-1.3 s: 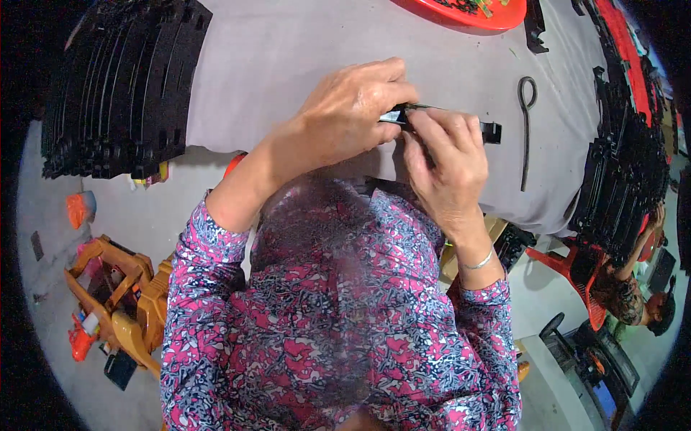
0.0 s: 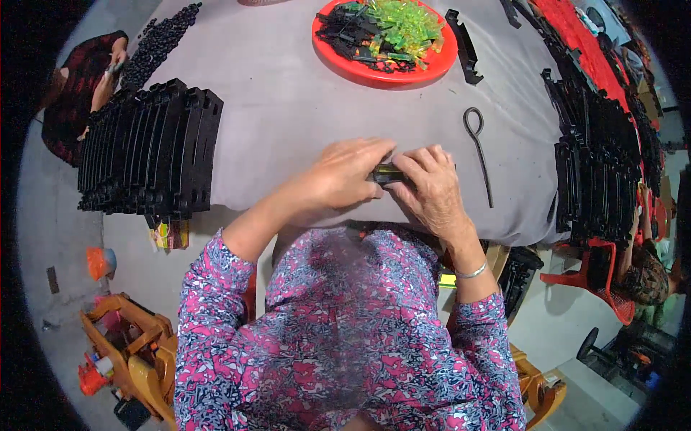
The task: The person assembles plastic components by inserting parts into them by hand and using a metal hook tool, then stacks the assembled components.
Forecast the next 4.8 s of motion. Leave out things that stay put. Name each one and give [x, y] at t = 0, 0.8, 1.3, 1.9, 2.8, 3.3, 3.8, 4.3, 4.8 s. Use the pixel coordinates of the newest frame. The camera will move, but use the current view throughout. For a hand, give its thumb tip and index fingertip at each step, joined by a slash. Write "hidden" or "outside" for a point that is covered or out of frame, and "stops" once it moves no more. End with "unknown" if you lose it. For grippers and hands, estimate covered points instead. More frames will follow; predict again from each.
black plastic channel component: [389, 173] [387, 167] stops
metal hook tool with loop handle: [480, 151] [480, 151] [480, 151] [480, 151] [485, 148] [469, 133] [434, 131] [443, 137] [449, 141]
left hand: [377, 189]/[388, 150] [376, 189]/[397, 146] [377, 183]/[397, 141] [375, 181]/[394, 138] [366, 170]/[373, 144] [373, 173]/[373, 146] stops
right hand: [393, 185]/[395, 161] [397, 181]/[401, 156] [403, 177]/[404, 162] [397, 176]/[401, 160] [481, 140]/[487, 135] [504, 94]/[473, 115] [458, 82]/[447, 123] [468, 91]/[458, 129] [470, 100]/[455, 131]

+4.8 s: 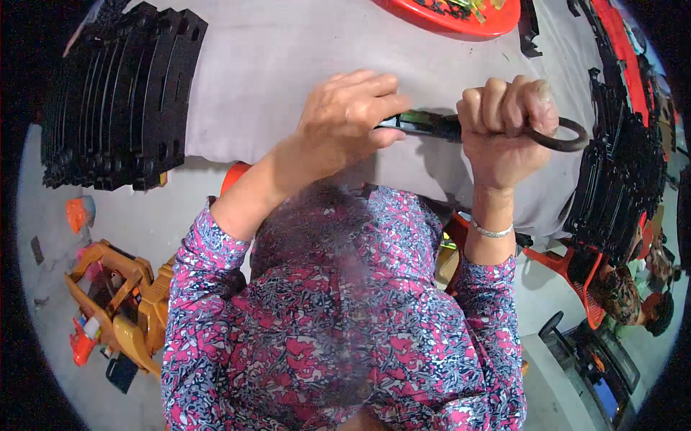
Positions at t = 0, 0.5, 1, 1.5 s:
metal hook tool with loop handle: [507, 127] [496, 128] [535, 99] [530, 137]
left hand: [398, 136]/[403, 104] [396, 140]/[403, 112] [388, 135]/[398, 98] [348, 148]/[354, 118]
right hand: [553, 98]/[519, 121] [536, 82]/[503, 114] [564, 69]/[541, 75] [541, 94]/[544, 82]

